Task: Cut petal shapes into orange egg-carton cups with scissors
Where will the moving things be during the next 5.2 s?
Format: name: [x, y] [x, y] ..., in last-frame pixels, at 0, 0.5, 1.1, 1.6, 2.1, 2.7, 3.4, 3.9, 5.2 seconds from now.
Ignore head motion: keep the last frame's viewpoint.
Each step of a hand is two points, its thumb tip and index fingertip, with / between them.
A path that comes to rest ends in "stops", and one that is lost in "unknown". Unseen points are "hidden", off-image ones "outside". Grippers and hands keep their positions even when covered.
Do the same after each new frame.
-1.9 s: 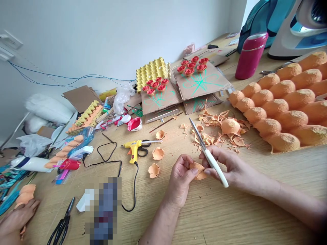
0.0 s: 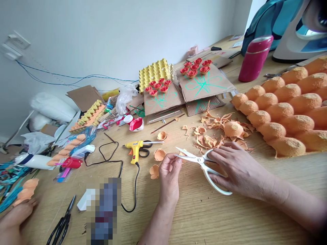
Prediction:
white-handled scissors: [204, 164] [203, 165] [203, 166] [198, 170] [201, 175] [204, 171] [200, 160] [201, 161] [206, 162]
orange egg-carton cup: [182, 154] [188, 156] [192, 160] [192, 160] [193, 165] [195, 164] [196, 147] [196, 149] [197, 151]
left hand: [181, 157]/[180, 158] [186, 160]/[186, 160] [190, 163]/[191, 162] [186, 162]/[186, 166] [190, 168]/[189, 172] [190, 167]/[190, 167] [195, 150]/[190, 150] [194, 153]/[188, 153] [193, 153]/[194, 154]
right hand: [207, 173]/[212, 168] [207, 176]/[211, 169] [208, 180]/[210, 169] [203, 188]/[208, 171] [204, 188]/[204, 175] [208, 188]/[207, 176] [206, 183]/[209, 161] [206, 183]/[209, 163] [211, 178]/[212, 166]

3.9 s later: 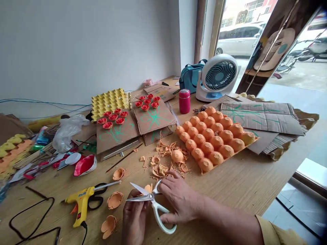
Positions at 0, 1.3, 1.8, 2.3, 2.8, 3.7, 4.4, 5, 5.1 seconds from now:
white-handled scissors: [154, 199] [158, 199] [159, 198] [159, 201] [159, 202] [160, 201] [168, 187] [171, 193] [171, 180]
orange egg-carton cup: [148, 190] [148, 193] [148, 195] [147, 197] [146, 198] [143, 196] [153, 189] [152, 203] [155, 201]
left hand: [144, 197]/[142, 195] [143, 199]/[146, 196] [145, 200]/[147, 197] [143, 203]/[146, 200] [143, 202]/[145, 202] [143, 200]/[145, 202] [154, 190]/[154, 187] [149, 200]/[149, 204] [154, 198]/[154, 202]
right hand: [157, 224]/[161, 198] [162, 215]/[163, 201] [161, 218]/[162, 201] [161, 219]/[168, 209] [162, 218]/[169, 211] [164, 216]/[170, 207] [169, 193]/[175, 196] [173, 195]/[175, 209] [172, 186]/[172, 196]

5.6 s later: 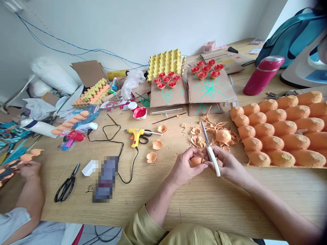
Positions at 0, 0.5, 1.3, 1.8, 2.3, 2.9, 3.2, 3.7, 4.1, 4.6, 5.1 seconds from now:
white-handled scissors: [210, 149] [218, 147] [206, 158] [204, 161] [203, 164] [204, 164] [204, 164] [205, 164] [204, 163] [207, 156] [218, 146]
orange egg-carton cup: [196, 161] [198, 156] [185, 148] [184, 148] [185, 147] [186, 148] [186, 148] [184, 147] [183, 147] [188, 148] [197, 156]
left hand: [209, 165]/[203, 157] [208, 166]/[201, 144] [189, 152]/[183, 136] [192, 154]/[186, 138] [191, 151]/[183, 140] [195, 153]/[183, 142] [196, 153]/[184, 141] [194, 152]/[183, 140] [191, 151]/[181, 140] [194, 154]/[184, 141] [207, 163]/[199, 147]
right hand: [204, 166]/[206, 159] [205, 162]/[208, 151] [204, 170]/[209, 167] [203, 172]/[208, 170] [201, 171]/[201, 171] [201, 175]/[200, 171] [201, 172]/[199, 169] [203, 169]/[202, 170] [203, 169]/[202, 171] [202, 166]/[205, 167] [206, 162]/[210, 154]

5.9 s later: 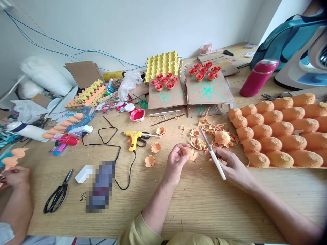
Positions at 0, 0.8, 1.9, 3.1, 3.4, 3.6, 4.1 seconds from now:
white-handled scissors: [213, 154] [204, 159] [204, 161] [206, 164] stops
left hand: [192, 155]/[189, 147] [186, 150]/[182, 148] [194, 154]/[189, 151] [193, 155]/[186, 146] [193, 157]/[187, 143] [194, 157]/[187, 141] [191, 157]/[184, 139]
right hand: [208, 160]/[211, 163] [206, 164]/[213, 165] [205, 168]/[209, 164] [205, 172]/[213, 170] [205, 174]/[211, 170] stops

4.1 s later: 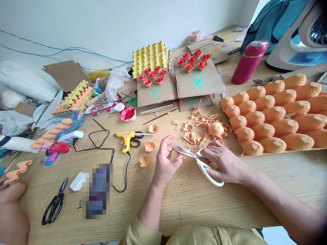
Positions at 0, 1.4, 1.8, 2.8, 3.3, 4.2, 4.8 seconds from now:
white-handled scissors: [199, 159] [204, 145] [206, 143] [204, 149] [197, 154] [199, 158] [199, 159]
orange egg-carton cup: [187, 152] [195, 163] [193, 158] [184, 149] [174, 146] [179, 148] [180, 148]
left hand: [184, 154]/[175, 135] [197, 158]/[194, 146] [198, 160]/[196, 145] [188, 153]/[181, 140] [177, 148]/[171, 137] [186, 153]/[178, 141] [187, 154]/[179, 140]
right hand: [200, 169]/[205, 166] [197, 163]/[200, 156] [198, 160]/[201, 153] [197, 160]/[203, 157] [195, 164]/[204, 161] [196, 169]/[203, 164] [199, 169]/[205, 166]

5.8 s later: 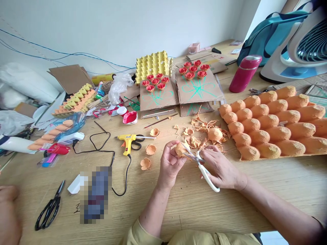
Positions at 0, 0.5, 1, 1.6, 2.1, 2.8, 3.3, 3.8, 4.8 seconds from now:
white-handled scissors: [200, 162] [200, 163] [203, 156] [207, 149] [206, 156] [202, 156] [198, 157] [198, 157] [199, 160]
orange egg-carton cup: [181, 150] [181, 150] [183, 150] [192, 160] [185, 153] [182, 152] [180, 151] [182, 151] [189, 154]
left hand: [188, 157]/[179, 143] [186, 157]/[176, 142] [186, 157]/[178, 142] [191, 156]/[191, 151] [190, 156]/[185, 141] [183, 152]/[180, 151] [181, 151]/[175, 149] [183, 152]/[180, 149] [189, 155]/[190, 152]
right hand: [199, 174]/[204, 168] [201, 173]/[209, 171] [200, 162]/[205, 164] [198, 167]/[202, 158] [208, 154]/[205, 169] [199, 162]/[207, 167] [200, 163]/[206, 163] [199, 164]/[205, 163] [199, 169]/[206, 166]

